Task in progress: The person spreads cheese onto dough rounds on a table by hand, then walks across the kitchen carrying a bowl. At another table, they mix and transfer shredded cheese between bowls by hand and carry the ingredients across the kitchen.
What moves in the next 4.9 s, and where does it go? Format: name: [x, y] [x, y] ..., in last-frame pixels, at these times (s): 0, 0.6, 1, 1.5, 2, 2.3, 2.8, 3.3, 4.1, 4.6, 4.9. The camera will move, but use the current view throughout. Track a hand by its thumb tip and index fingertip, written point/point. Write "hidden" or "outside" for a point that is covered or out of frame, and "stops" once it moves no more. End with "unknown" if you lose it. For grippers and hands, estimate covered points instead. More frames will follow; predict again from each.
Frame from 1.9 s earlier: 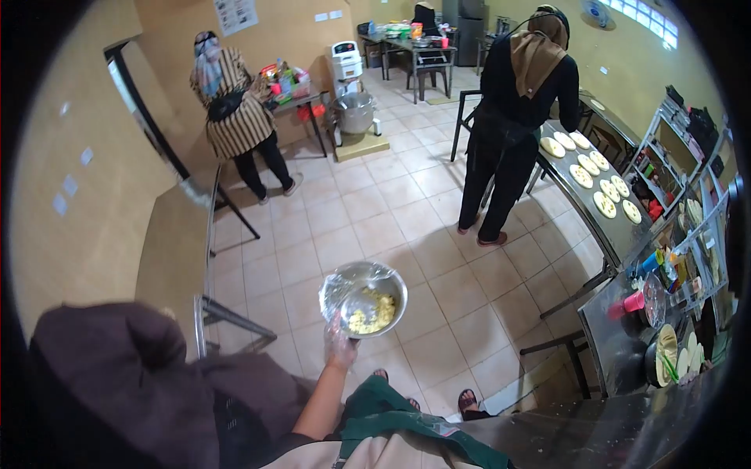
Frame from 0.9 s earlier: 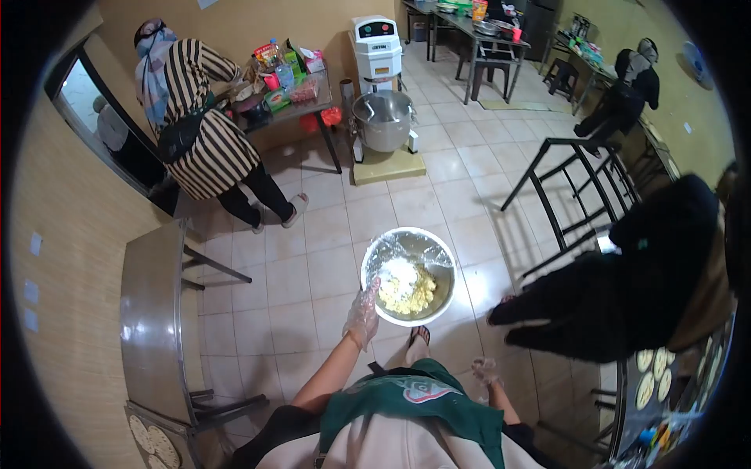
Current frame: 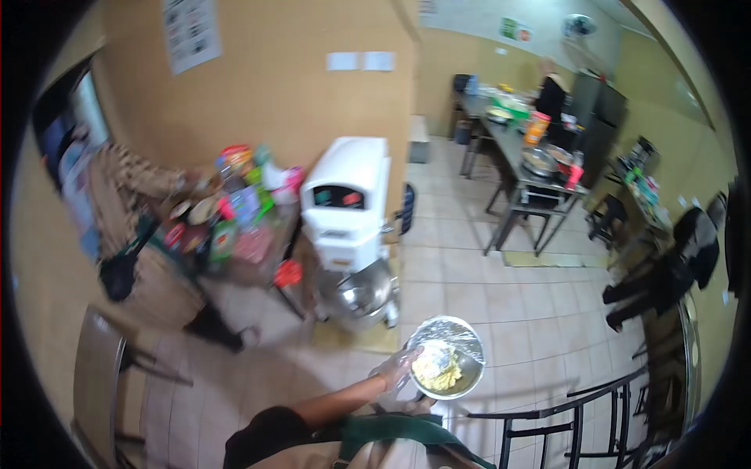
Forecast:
small steel bowl: [445, 358] [476, 237] [499, 171] [499, 133] [515, 126] stops
left hand: [422, 355]/[425, 350] [456, 238]/[458, 243] [486, 167]/[483, 173] [475, 120]/[470, 128] [456, 107]/[454, 114] [475, 97]/[475, 104] [483, 96]/[482, 100] [483, 111]/[484, 114] [488, 103]/[485, 108] stops
right hand: [460, 426]/[461, 429] [510, 248]/[508, 249] [513, 174]/[507, 182] [505, 137]/[502, 140] [515, 127]/[513, 133] [493, 113]/[501, 116] [502, 105]/[500, 107] [494, 87]/[498, 87] [503, 102]/[508, 105] [502, 99]/[505, 103] [491, 97]/[494, 102]

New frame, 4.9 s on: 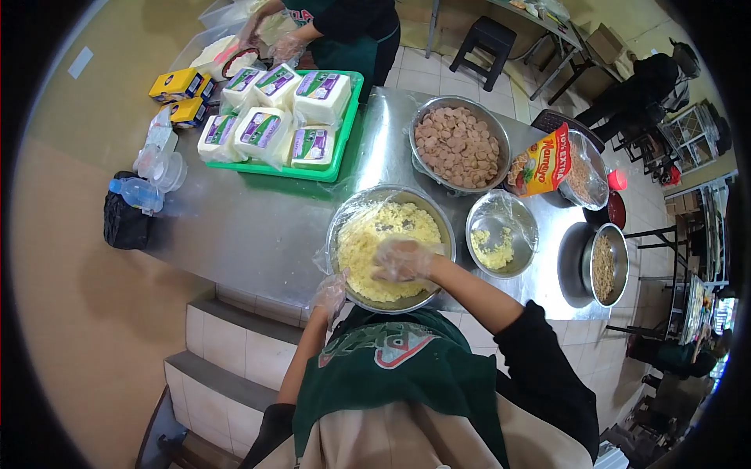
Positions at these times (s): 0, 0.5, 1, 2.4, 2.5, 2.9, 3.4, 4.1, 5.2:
large steel bowl: [391, 249] [399, 257] [398, 255] [398, 251] [406, 248] [406, 240] [407, 240] [411, 254] [432, 234]
clear plastic wrap sheet: [353, 218] [353, 218] [353, 218] [339, 206] [347, 203] [344, 198] [349, 196] [358, 209] [378, 186]
shredded cheese: [387, 251] [396, 263] [393, 264] [405, 260] [418, 260] [404, 247] [396, 250] [403, 277] [446, 253]
left hand: [347, 270]/[347, 277] [351, 277]/[347, 278] [355, 281]/[355, 284] [353, 306]/[351, 306] [366, 303]/[364, 302] [369, 293]/[369, 290] [367, 298]/[364, 295] [365, 308]/[363, 308] [398, 287]/[396, 290]
right hand: [373, 274]/[382, 260] [362, 275]/[366, 260] [389, 282]/[399, 244] [454, 256]/[435, 235] [480, 244]/[458, 227] [516, 244]/[510, 225] [452, 225]/[448, 200] [418, 302]/[406, 253] [512, 245]/[496, 227]

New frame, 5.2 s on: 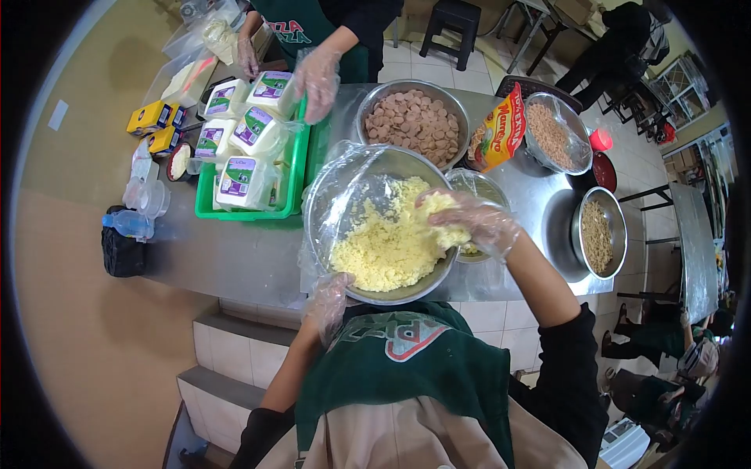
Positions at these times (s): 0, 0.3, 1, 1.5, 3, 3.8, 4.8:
large steel bowl: [381, 224] [366, 220] [358, 223] [364, 224] [392, 223] [365, 202] [385, 215]
clear plastic wrap sheet: [336, 188] [317, 192] [309, 194] [322, 188] [352, 180] [314, 172] [341, 172]
shredded cheese: [390, 240] [375, 235] [367, 235] [371, 241] [394, 245] [373, 222] [387, 248]
left hand: [349, 275]/[353, 278] [337, 273]/[339, 274] [327, 275]/[330, 275] [335, 279]/[335, 280] [356, 274]/[361, 277] [332, 258]/[339, 256] [339, 272]/[347, 276]
right hand: [434, 225]/[422, 210] [463, 232]/[459, 211] [463, 226]/[459, 211] [415, 222]/[413, 205] [411, 236]/[403, 212] [454, 226]/[449, 202] [361, 224]/[363, 213]

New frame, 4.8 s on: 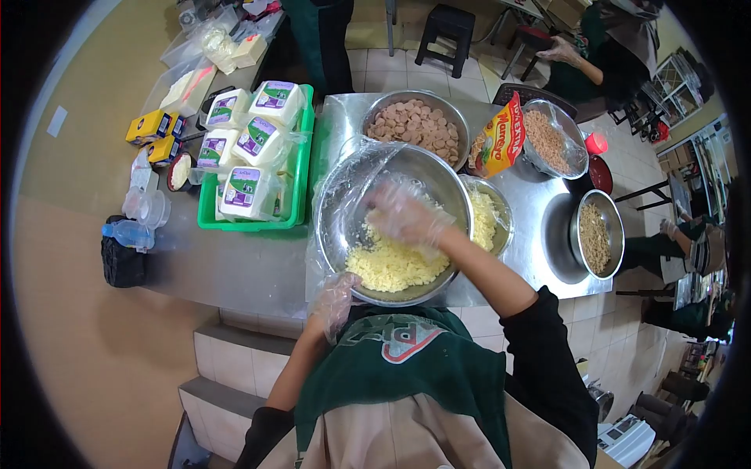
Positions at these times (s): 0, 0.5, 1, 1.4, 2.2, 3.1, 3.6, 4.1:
large steel bowl: [393, 224] [382, 218] [389, 225] [393, 226] [368, 217] [401, 212] [390, 202] [391, 201]
clear plastic wrap sheet: [351, 183] [336, 182] [343, 185] [351, 187] [317, 193] [354, 165] [344, 158] [347, 157]
shredded cheese: [395, 254] [383, 250] [384, 253] [403, 252] [375, 243] [398, 247] [381, 247] [373, 246]
left hand: [351, 278]/[358, 282] [353, 281]/[357, 278] [359, 287]/[360, 282] [359, 280]/[365, 281] [336, 269]/[349, 270] [362, 271]/[365, 272] [358, 260]/[359, 261] [357, 254]/[367, 257]
right hand: [371, 233]/[371, 222] [379, 250]/[402, 217] [382, 271]/[372, 241] [416, 231]/[421, 206] [480, 242]/[487, 214] [388, 207]/[387, 191] [386, 232]/[387, 216] [376, 271]/[356, 240]

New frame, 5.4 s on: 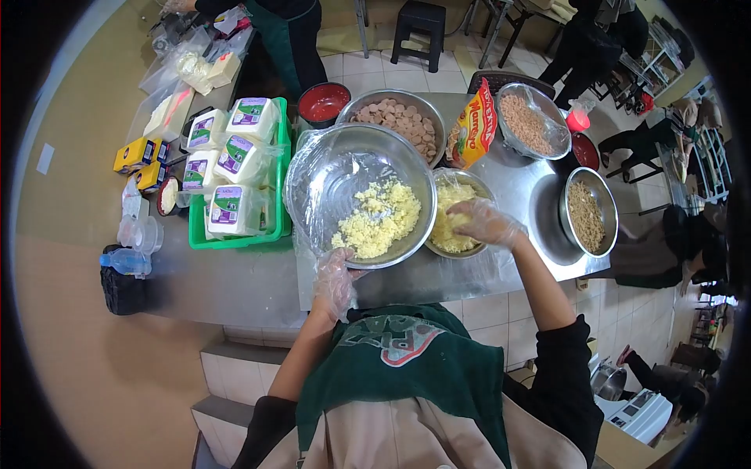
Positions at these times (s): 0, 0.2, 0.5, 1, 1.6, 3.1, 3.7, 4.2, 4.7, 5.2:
small steel bowl: [458, 213] [458, 213] [457, 214] [433, 229] [430, 242] stops
large steel bowl: [361, 196] [355, 195] [346, 196] [321, 194] [330, 194] [371, 188] [381, 186] [386, 180] [394, 185] [404, 187]
clear plastic wrap sheet: [307, 176] [299, 184] [289, 189] [265, 192] [275, 181] [328, 165] [353, 167] [362, 163] [372, 169] [383, 174]
shredded cheese: [379, 219] [375, 219] [366, 219] [342, 215] [345, 216] [380, 231] [384, 226] [387, 220] [407, 227] [428, 249]
left hand: [342, 249]/[351, 250] [339, 250]/[345, 248] [329, 253]/[335, 251] [307, 251]/[312, 249] [314, 251]/[320, 251] [346, 251]/[344, 252] [352, 252]/[346, 247] [357, 239]/[329, 227] [360, 243]/[326, 214] [367, 241]/[335, 210]
right hand: [457, 229]/[454, 214] [472, 211]/[468, 200] [496, 188]/[496, 189] [486, 239]/[487, 238] [431, 247]/[427, 242] [384, 192]/[381, 185] [401, 209]/[398, 206] [399, 213]/[394, 203] [403, 219]/[400, 207] [391, 227]/[388, 215]

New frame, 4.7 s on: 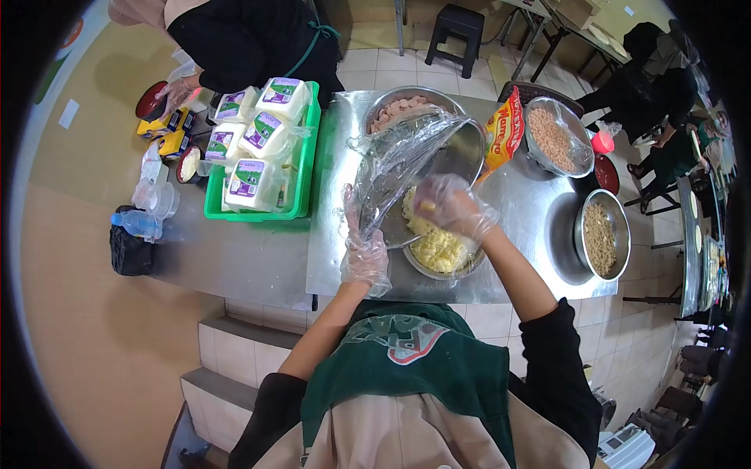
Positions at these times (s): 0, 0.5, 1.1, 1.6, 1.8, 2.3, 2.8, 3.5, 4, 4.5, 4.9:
large steel bowl: [417, 178] [426, 181] [426, 186] [415, 179] [396, 171] [411, 170] [395, 160] [536, 354] outside outside outside
clear plastic wrap sheet: [397, 159] [407, 165] [408, 172] [393, 174] [360, 150] [376, 146] [350, 133] [555, 284] [506, 450] [493, 449] [502, 462]
shredded cheese: [425, 220] [442, 244] [442, 244] [442, 244] [442, 244] [442, 244] [442, 244] hidden hidden hidden hidden
left hand: [376, 231]/[346, 197] [383, 229]/[356, 194] [382, 230]/[372, 200] [373, 230]/[350, 199] [359, 236]/[336, 209] [371, 228]/[365, 226] [370, 234]/[359, 221] [514, 299]/[527, 279] [508, 439]/[517, 436] [512, 438]/[518, 439] [511, 461]/[511, 466]
right hand: [421, 213]/[420, 202] [409, 219]/[407, 207] [435, 214]/[434, 206] [449, 236]/[444, 230] [448, 240]/[446, 236] [436, 210]/[426, 195] [444, 231]/[448, 218] [498, 408]/[510, 396] outside outside outside

